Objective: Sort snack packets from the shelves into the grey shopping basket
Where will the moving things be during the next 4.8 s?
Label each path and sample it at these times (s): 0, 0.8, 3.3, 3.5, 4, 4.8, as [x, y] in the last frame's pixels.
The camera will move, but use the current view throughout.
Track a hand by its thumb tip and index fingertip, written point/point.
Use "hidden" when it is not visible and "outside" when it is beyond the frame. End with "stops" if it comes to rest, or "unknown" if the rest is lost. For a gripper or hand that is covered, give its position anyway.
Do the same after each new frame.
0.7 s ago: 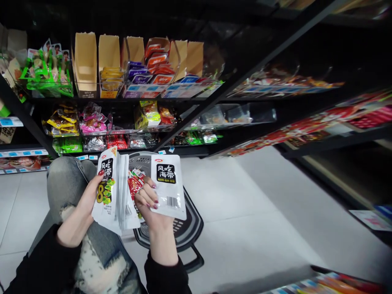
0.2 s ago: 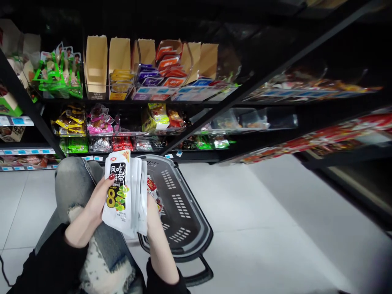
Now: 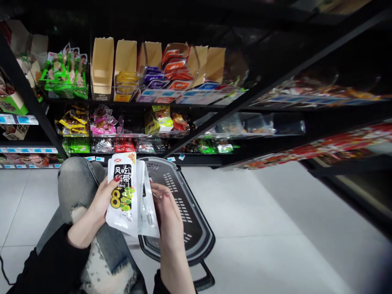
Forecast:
stack of white seaweed snack packets: [124, 194] [124, 197] [124, 195] [123, 194] [122, 190] [114, 186]
white seaweed snack packet: hidden hidden [131, 194] [138, 194] [148, 192] [129, 191]
left hand: [122, 177]/[122, 175] [123, 176]/[125, 174] [122, 179]/[124, 171] [132, 189]/[131, 173] [125, 180]/[121, 167] [123, 181]/[122, 168]
right hand: [161, 190]/[149, 187] [138, 197]/[142, 186] [133, 192]/[139, 179] [140, 192]/[140, 182] [147, 193]/[147, 191] [121, 202]/[123, 187]

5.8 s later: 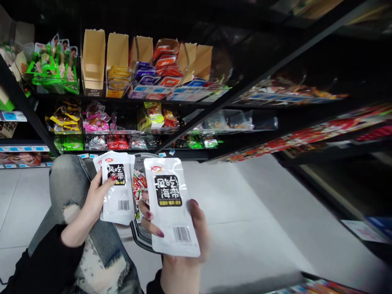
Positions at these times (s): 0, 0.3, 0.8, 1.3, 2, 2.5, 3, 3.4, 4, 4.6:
stack of white seaweed snack packets: [116, 188] [118, 188] [118, 191] [117, 190] [113, 189] [109, 181] [107, 183] [116, 190] stops
white seaweed snack packet: [171, 206] [182, 206] [141, 188] hidden hidden hidden hidden hidden hidden hidden
white seaweed snack packet: hidden hidden hidden [117, 189] [141, 193] [119, 191] [120, 196] [140, 197] [146, 194] hidden
left hand: [117, 176]/[115, 167] [116, 176]/[112, 163] [116, 178]/[115, 172] [118, 180]/[112, 168] [117, 176]/[110, 167] [120, 182]/[110, 170] [121, 183]/[111, 170] [121, 179]/[113, 169] [119, 181]/[117, 177] [123, 181]/[118, 172]
right hand: [189, 195]/[145, 183] [210, 199]/[159, 179] [140, 184]/[139, 178] [128, 187]/[138, 172] [148, 188]/[149, 187] [110, 204]/[111, 191] [111, 198]/[130, 181] [143, 202]/[134, 183] [144, 186]/[142, 180] [120, 193]/[135, 174]

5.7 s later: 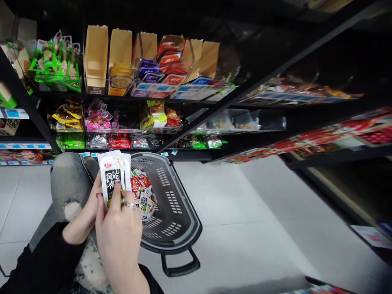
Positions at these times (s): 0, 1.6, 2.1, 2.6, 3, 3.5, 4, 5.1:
stack of white seaweed snack packets: [116, 176] [117, 187] [117, 188] [118, 185] [117, 184] [121, 187] [111, 184] [117, 185]
white seaweed snack packet: [114, 188] [142, 185] hidden hidden hidden hidden hidden hidden
white seaweed snack packet: hidden hidden hidden [120, 188] [133, 191] [185, 191] [127, 189] [141, 187]
left hand: [115, 177]/[112, 169] [114, 172]/[114, 168] [115, 173]/[114, 171] [118, 172]/[117, 163] [124, 177]/[122, 165] [119, 175]/[117, 166] [118, 172]/[116, 163] [113, 171]/[115, 165]
right hand: [106, 196]/[118, 182] [151, 187]/[144, 187] unknown

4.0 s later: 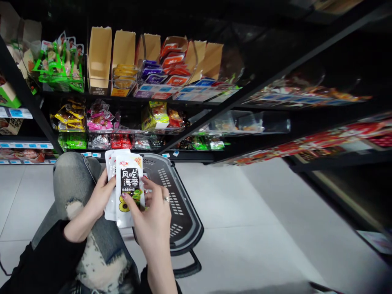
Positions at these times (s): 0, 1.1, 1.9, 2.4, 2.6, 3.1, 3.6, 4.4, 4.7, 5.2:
stack of white seaweed snack packets: [114, 185] [120, 185] [118, 186] [120, 190] [120, 191] [120, 189] [123, 190] [116, 185] [112, 186] [112, 185]
white seaweed snack packet: [130, 189] [143, 188] [156, 187] [174, 189] [167, 189] [151, 184] hidden hidden hidden hidden
white seaweed snack packet: hidden hidden hidden hidden hidden hidden [124, 191] [131, 187] [128, 191] [128, 196]
left hand: [121, 173]/[118, 163] [116, 171]/[118, 166] [114, 171]/[119, 167] [118, 173]/[124, 167] [120, 173]/[126, 167] [117, 174]/[120, 169] [123, 177]/[123, 170] [121, 173]/[119, 166] stops
right hand: [128, 191]/[139, 179] [147, 184]/[137, 180] [162, 189]/[153, 186] [171, 194]/[173, 176] [190, 192]/[164, 174] [146, 189]/[153, 174] [141, 191]/[141, 183] [131, 193]/[136, 179] [130, 189]/[137, 173] [134, 188]/[136, 190]

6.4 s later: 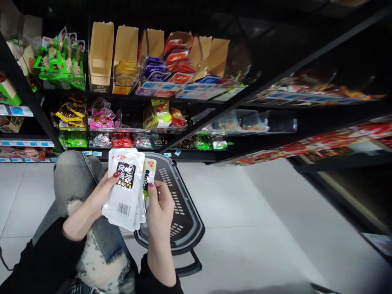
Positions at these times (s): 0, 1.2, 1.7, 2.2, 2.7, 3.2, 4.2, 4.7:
stack of white seaweed snack packets: [124, 189] [116, 182] [113, 186] [121, 189] [122, 188] [123, 191] [121, 188] [116, 186]
white seaweed snack packet: hidden [128, 187] [128, 194] [179, 199] [161, 184] [143, 186] hidden hidden
white seaweed snack packet: hidden hidden hidden hidden hidden hidden [152, 190] [132, 189]
right hand: [150, 182]/[145, 187] [125, 188]/[123, 190] [127, 192]/[141, 180] [168, 186]/[161, 192] [169, 183]/[177, 188] [145, 183]/[143, 185] [163, 191]/[166, 201] [126, 192]/[124, 185]

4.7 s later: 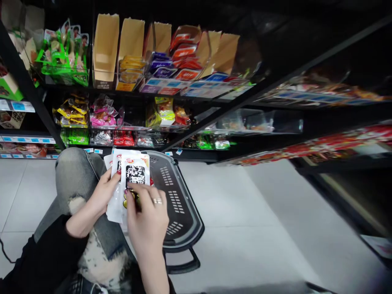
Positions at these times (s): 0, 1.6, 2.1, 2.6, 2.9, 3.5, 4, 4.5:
white seaweed snack packet: [135, 188] [137, 194] [156, 189] [151, 186] [148, 184] hidden hidden hidden
right hand: [130, 190]/[128, 184] [145, 186]/[147, 190] [140, 197]/[135, 193] unknown

